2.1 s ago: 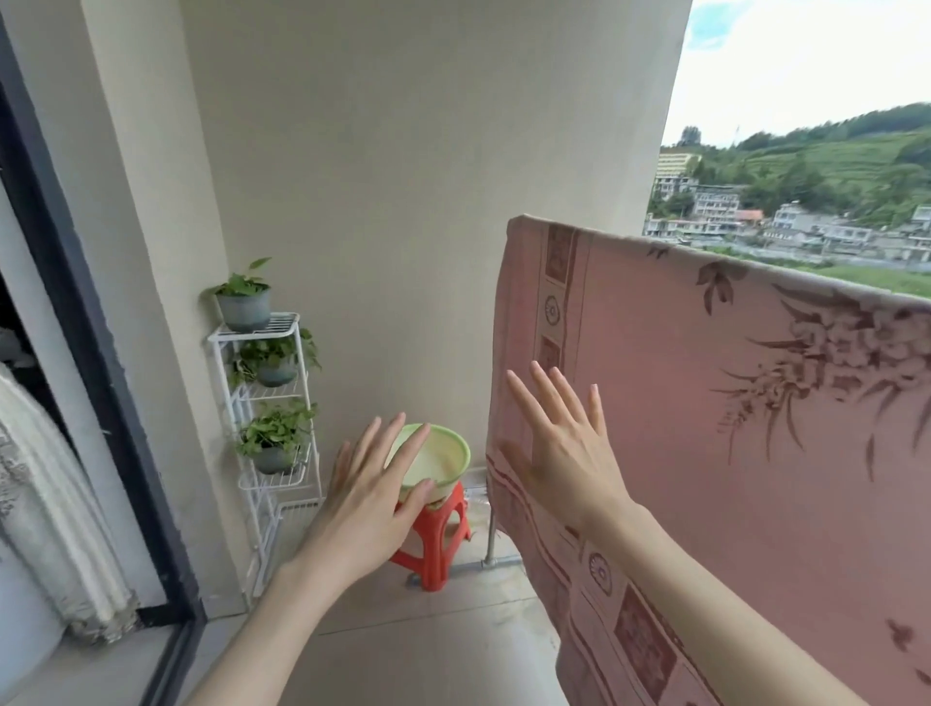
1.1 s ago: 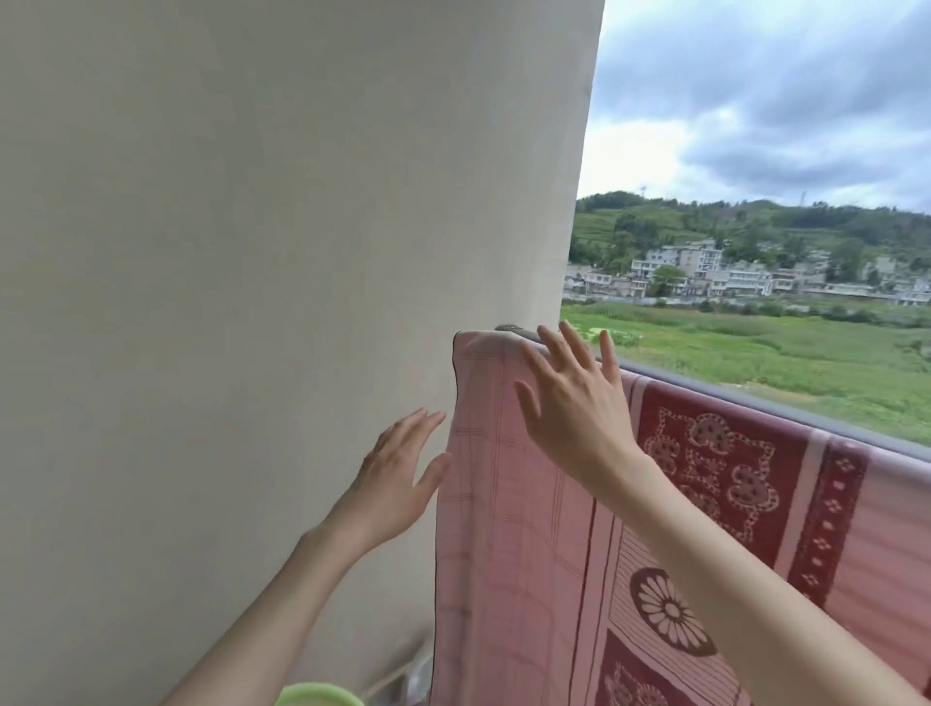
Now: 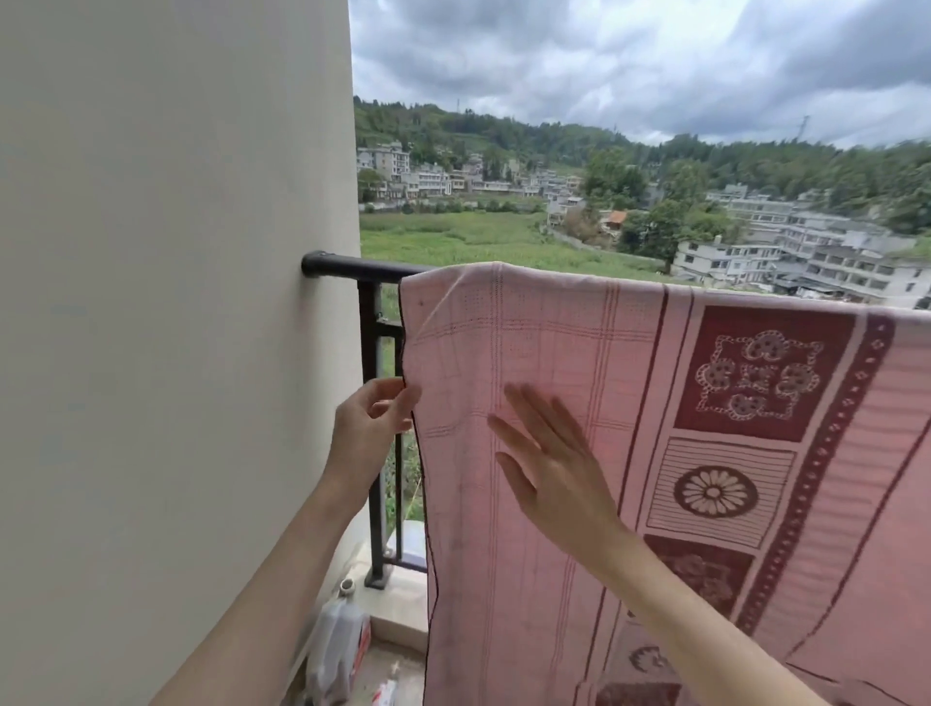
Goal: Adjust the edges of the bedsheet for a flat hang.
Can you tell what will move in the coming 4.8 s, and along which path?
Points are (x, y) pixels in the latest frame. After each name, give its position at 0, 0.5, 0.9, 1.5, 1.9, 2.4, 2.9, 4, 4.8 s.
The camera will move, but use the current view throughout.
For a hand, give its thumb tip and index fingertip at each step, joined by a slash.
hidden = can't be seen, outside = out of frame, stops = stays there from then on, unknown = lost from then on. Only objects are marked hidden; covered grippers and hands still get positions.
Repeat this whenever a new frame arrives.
pink patterned bedsheet: (676, 488) (602, 458) (589, 485) (556, 491) (560, 502) (549, 542) (537, 605) (507, 672) (508, 674)
left hand: (422, 387)/(418, 385) (454, 533)/(453, 538) (423, 531)/(415, 507) (428, 533)/(437, 530) (433, 546)/(439, 541) (435, 590)/(438, 583) (422, 691)/(423, 662) outside outside
right hand: (504, 452)/(496, 418) (423, 617)/(464, 583) (472, 619)/(481, 642) (447, 668)/(453, 665) (445, 644)/(451, 657) (441, 691)/(440, 667) outside outside outside

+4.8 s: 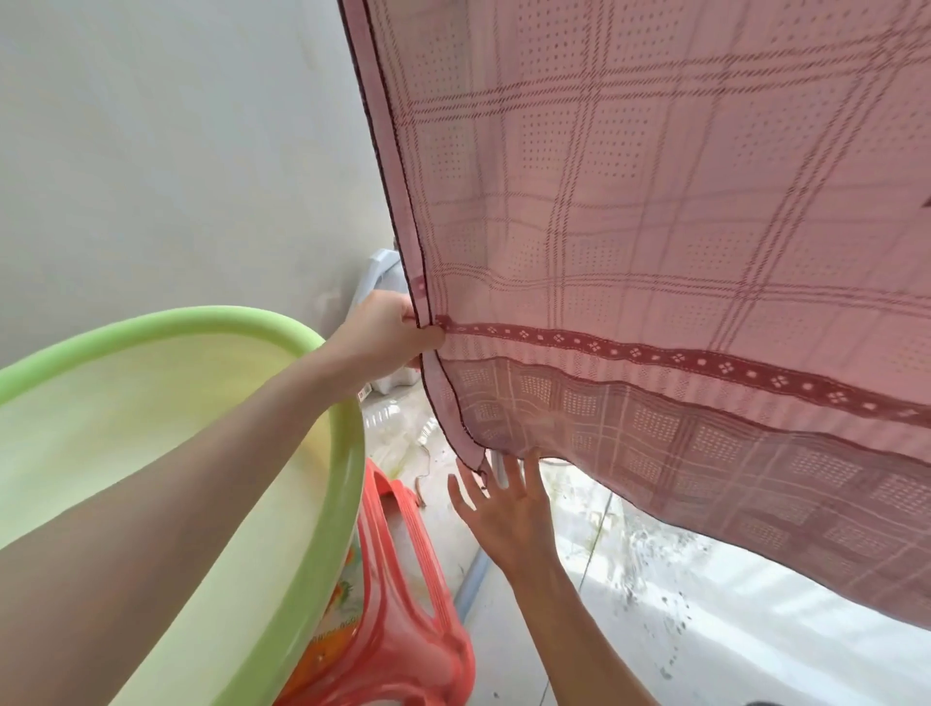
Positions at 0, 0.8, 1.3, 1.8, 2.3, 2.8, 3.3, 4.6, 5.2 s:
pink patterned bedsheet: (669, 255) (677, 281) (640, 330) (646, 331) (649, 323) (628, 326) (665, 337) (840, 341) (876, 340)
left hand: (442, 334)/(428, 346) (459, 363)/(471, 394) (453, 444)/(461, 470) (434, 409)/(444, 425) (430, 384)/(443, 404) (453, 429)/(459, 419) (450, 421)/(456, 422) (639, 459)/(641, 452) (646, 440)/(662, 431)
right hand: (519, 441)/(494, 439) (471, 482)/(476, 473) (508, 485)/(511, 480) (599, 476)/(601, 468) (573, 461)/(568, 445) (613, 448)/(610, 434) (659, 483)/(665, 482) outside outside

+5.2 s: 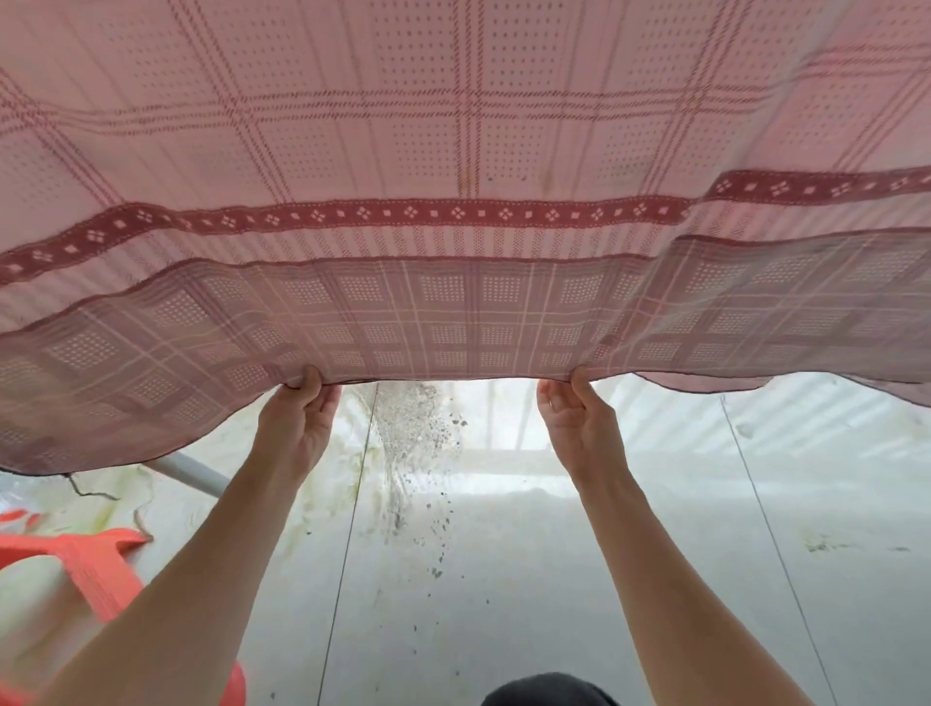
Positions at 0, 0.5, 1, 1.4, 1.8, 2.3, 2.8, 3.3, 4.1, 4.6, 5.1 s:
pink patterned bedsheet: (465, 197) (459, 165) (625, 120) (778, 133) (793, 147) (825, 184) (906, 163) outside outside outside outside
left hand: (320, 369)/(319, 354) (315, 352)/(308, 340) (552, 370)/(554, 365) (517, 368)/(513, 358) (533, 370)/(537, 359) (616, 391)/(624, 388) (610, 403)/(618, 390) (855, 413)/(852, 399) (819, 398)/(817, 385) (820, 388)/(811, 367) (813, 351)/(805, 324)
right hand: (571, 367)/(566, 355) (544, 368)/(546, 363) (584, 400)/(581, 387) (868, 375)/(839, 383) (915, 370)/(900, 363) (883, 386)/(872, 375) (913, 396)/(914, 383) outside outside outside outside

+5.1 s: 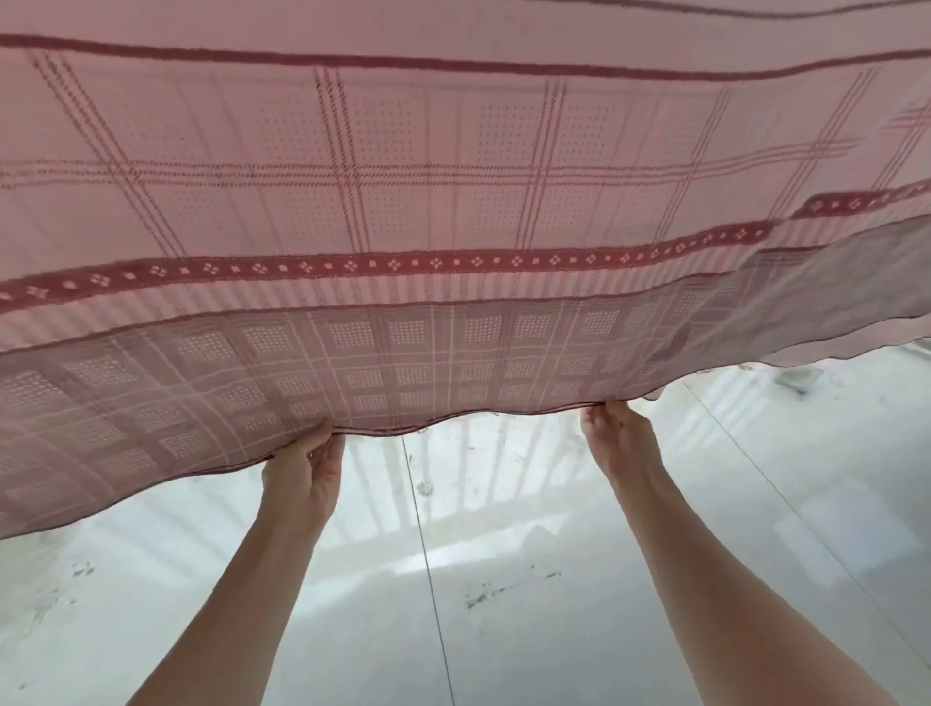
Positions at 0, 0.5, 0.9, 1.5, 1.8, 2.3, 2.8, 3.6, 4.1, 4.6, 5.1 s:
pink patterned bedsheet: (451, 211) (557, 192) (653, 204) (665, 216) (671, 211) (661, 198) (671, 202) (697, 224) (764, 231) (787, 227) (782, 235)
left hand: (335, 421)/(318, 397) (550, 409)/(552, 397) (576, 396)/(570, 386) (549, 392)/(541, 380) (561, 395)/(553, 384) (549, 409)/(544, 402) (543, 407)/(546, 402) (578, 418)/(572, 401) (750, 408)/(748, 402) (674, 397)/(673, 389) (709, 396)/(705, 388)
right hand: (599, 406)/(599, 402) (663, 361)/(650, 361) (707, 364)/(651, 389) (758, 344)/(756, 340) (749, 350)/(747, 342) (722, 359)/(715, 341) (732, 334)/(701, 330) (755, 385)/(754, 373) (773, 406)/(763, 390) (874, 342)/(842, 330) (880, 375)/(888, 365)

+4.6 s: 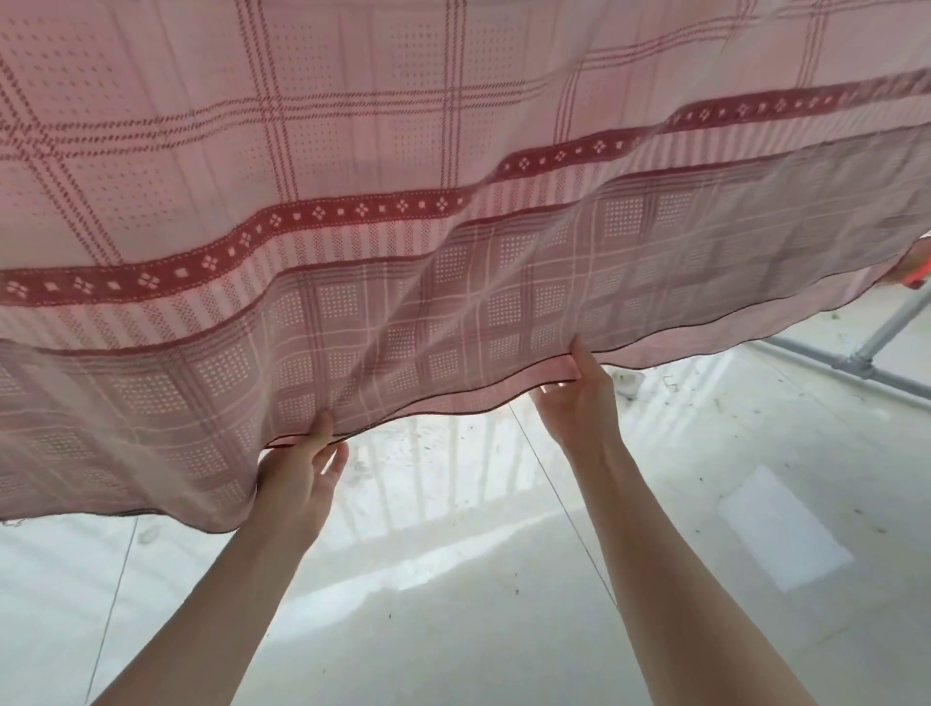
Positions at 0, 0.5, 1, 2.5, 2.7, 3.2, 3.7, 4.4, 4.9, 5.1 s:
pink patterned bedsheet: (436, 211) (453, 221) (456, 211) (649, 160) (660, 166) (687, 187) (703, 183) (740, 178) (752, 188) (761, 200)
left hand: (334, 416)/(322, 406) (390, 412)/(379, 402) (369, 403)/(352, 400) (626, 350)/(626, 342) (602, 363)/(601, 353) (575, 362)/(574, 354) (570, 352)/(571, 345) (713, 371)/(712, 362) (712, 367)/(719, 362) (713, 363)/(718, 361)
right hand: (568, 339)/(547, 328) (601, 376)/(603, 365) (584, 377)/(588, 359) (679, 328)/(648, 321) (706, 316)/(686, 306) (763, 334)/(760, 324) (755, 348)/(752, 340) (827, 311)/(808, 301) (869, 342)/(878, 333) (881, 345)/(887, 333)

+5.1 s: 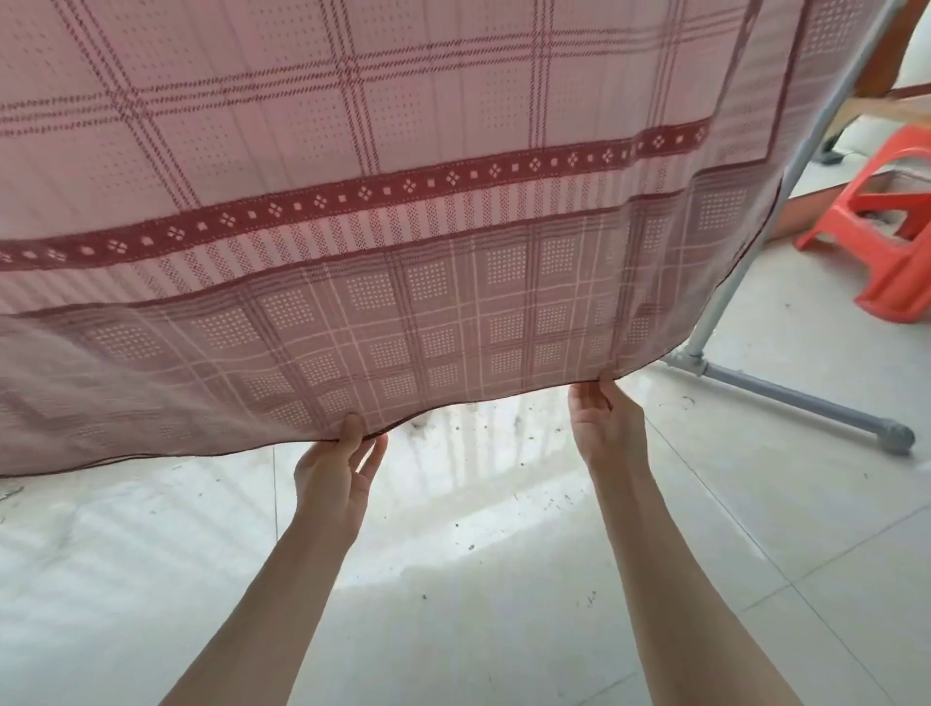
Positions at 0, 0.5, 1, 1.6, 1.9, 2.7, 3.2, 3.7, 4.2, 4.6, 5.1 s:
pink patterned bedsheet: (386, 204) (387, 185) (437, 161) (537, 155) (547, 148) (525, 65) (527, 68) (551, 114) (549, 118) (514, 66) (514, 66)
left hand: (361, 416)/(359, 415) (522, 384)/(521, 372) (506, 376)/(500, 365) (536, 343)/(529, 334) (544, 336)/(533, 330) (507, 318)/(501, 312) (496, 309)/(492, 301) (499, 309)/(492, 299) (500, 304)/(497, 295) (574, 311)/(547, 331) unknown
right hand: (594, 369)/(594, 355) (561, 385)/(560, 372) (662, 318)/(649, 308) (753, 327)/(768, 324) (758, 330)/(767, 320) (805, 244)/(836, 251) (765, 239)/(760, 251) (761, 296)/(775, 298) (765, 281)/(778, 282) (800, 256)/(833, 255) unknown

